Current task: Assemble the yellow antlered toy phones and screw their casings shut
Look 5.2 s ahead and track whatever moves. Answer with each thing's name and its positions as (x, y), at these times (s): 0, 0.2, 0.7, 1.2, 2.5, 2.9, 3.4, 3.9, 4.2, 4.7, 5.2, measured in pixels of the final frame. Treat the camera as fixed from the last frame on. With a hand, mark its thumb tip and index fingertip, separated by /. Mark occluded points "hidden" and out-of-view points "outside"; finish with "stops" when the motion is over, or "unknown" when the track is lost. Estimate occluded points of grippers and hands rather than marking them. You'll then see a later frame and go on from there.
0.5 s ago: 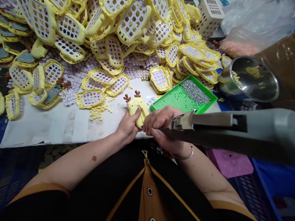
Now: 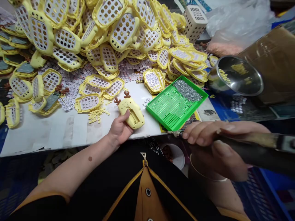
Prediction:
electric screwdriver: (244, 147) (249, 143) (266, 129) stops
yellow antlered toy phone: (131, 113) (130, 113) (118, 120) (73, 134) hidden hidden hidden hidden hidden hidden hidden
yellow antlered toy phone with circuit board: (50, 103) (50, 103) (50, 103) (50, 103) (57, 99) (88, 93) (45, 60) (117, 100) (121, 113) (107, 110) (94, 110)
yellow front casing with keypad: (153, 80) (153, 80) (153, 80) (153, 80) (153, 80) (153, 80) (153, 80) (153, 80) (153, 80) (150, 78) (148, 75)
left hand: (130, 109)/(132, 104) (127, 109)/(129, 103) (116, 122)/(117, 113) (60, 130)/(66, 123) (63, 107)/(54, 90) (94, 100)/(83, 79) (46, 58)/(35, 49) (119, 110)/(121, 93) (105, 109)/(109, 98) (102, 107)/(115, 105) (74, 107)/(104, 100)

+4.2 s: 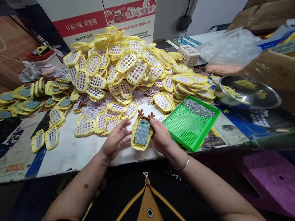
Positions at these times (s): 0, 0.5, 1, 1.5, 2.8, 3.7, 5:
yellow antlered toy phone with circuit board: (142, 133) (128, 130) (119, 130) (111, 135) (125, 132) (131, 125) (140, 131)
yellow front casing with keypad: (163, 101) (161, 100) (159, 98) (135, 130) (141, 140) (136, 127) hidden
left hand: (130, 130)/(130, 120) (126, 128)/(135, 126) (108, 129)/(126, 123) (96, 136)/(123, 126) (107, 126)/(133, 123) (139, 135)/(133, 121) (135, 125)/(139, 122)
right hand: (149, 118)/(144, 121) (156, 107)/(162, 101) (156, 108)/(162, 96) (134, 139)/(138, 121) (150, 145)/(134, 134) (129, 141)/(128, 126) (141, 133)/(136, 124)

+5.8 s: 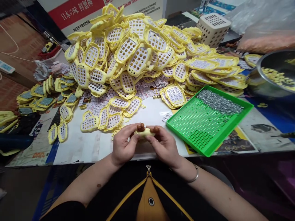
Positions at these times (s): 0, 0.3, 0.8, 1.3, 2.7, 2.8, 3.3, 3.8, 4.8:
electric screwdriver: (288, 135) (288, 135) (288, 135) (288, 135) (288, 135) (288, 135) (288, 135) hidden outside
yellow antlered toy phone with circuit board: (145, 133) (144, 132) (150, 132) (144, 140) (129, 122) (132, 123) (142, 135) (164, 137) (154, 143)
left hand: (139, 132)/(143, 126) (142, 136)/(144, 127) (144, 139)/(150, 134) (139, 140)/(143, 134) (123, 125)/(135, 125) (127, 127)/(139, 128) (140, 134)/(148, 132) (167, 134)/(167, 128) (157, 147)/(164, 152)
right hand: (147, 136)/(146, 129) (149, 136)/(149, 128) (148, 136)/(153, 134) (145, 141)/(146, 135) (127, 145)/(138, 143) (129, 143)/(137, 145) (141, 144)/(150, 146) outside outside

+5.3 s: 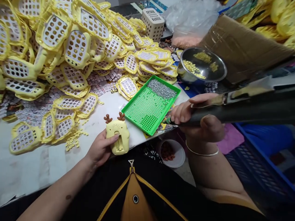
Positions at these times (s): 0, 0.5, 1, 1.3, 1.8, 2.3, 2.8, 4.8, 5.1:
electric screwdriver: (240, 109) (217, 101) (211, 107) (195, 127) (189, 115) (199, 123) (223, 103) (199, 129) (222, 101)
yellow antlered toy phone with circuit board: (118, 136) (118, 134) (118, 135) (120, 141) (120, 141) (119, 141) (120, 139) (114, 145) (113, 137)
left hand: (120, 136)/(122, 129) (122, 130)/(122, 123) (121, 131)/(122, 124) (124, 137)/(124, 129) (124, 137)/(124, 128) (124, 136)/(124, 128) (124, 136)/(123, 128) (120, 141)/(122, 131) (114, 132)/(114, 124)
right hand: (203, 119)/(194, 102) (168, 108)/(164, 97) (166, 109)/(162, 99) (162, 134)/(148, 121) (124, 136)/(122, 127) (126, 145)/(123, 133) (172, 111)/(167, 102) (127, 165)/(116, 142) (168, 113)/(161, 104)

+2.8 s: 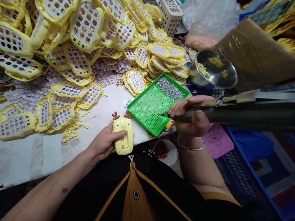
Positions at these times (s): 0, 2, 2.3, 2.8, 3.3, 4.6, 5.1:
electric screwdriver: (240, 112) hidden (237, 117) (234, 106) (197, 165) (253, 119) (241, 111)
yellow antlered toy phone with circuit board: (124, 135) (118, 141) (116, 132) (118, 129) (116, 129) (115, 127) (115, 126)
left hand: (129, 132)/(127, 124) (126, 138)/(126, 127) (119, 128)/(118, 119) (118, 125)/(117, 117) (116, 123)/(113, 116) (119, 127)/(113, 115) (119, 126)/(113, 115)
right hand: (194, 114)/(189, 103) (163, 178)/(143, 145) (194, 116)/(186, 105) (180, 110)/(176, 102) (189, 177)/(167, 151) (195, 115)/(189, 106) (184, 111)/(182, 103)

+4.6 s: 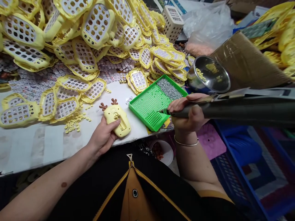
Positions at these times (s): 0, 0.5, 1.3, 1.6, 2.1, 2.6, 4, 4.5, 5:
electric screwdriver: (240, 107) (231, 102) (189, 141) (167, 162) (183, 170) hidden hidden hidden hidden
yellow antlered toy phone with circuit board: (117, 120) (118, 120) (119, 120) (119, 119) (118, 121) (94, 161) hidden hidden hidden
left hand: (121, 120)/(115, 110) (121, 119)/(116, 109) (124, 119)/(117, 112) (123, 119)/(117, 112) (123, 121)/(116, 114) (85, 179)/(100, 141) (14, 102)/(6, 96) outside outside
right hand: (193, 107)/(188, 99) (184, 104)/(182, 97) unknown

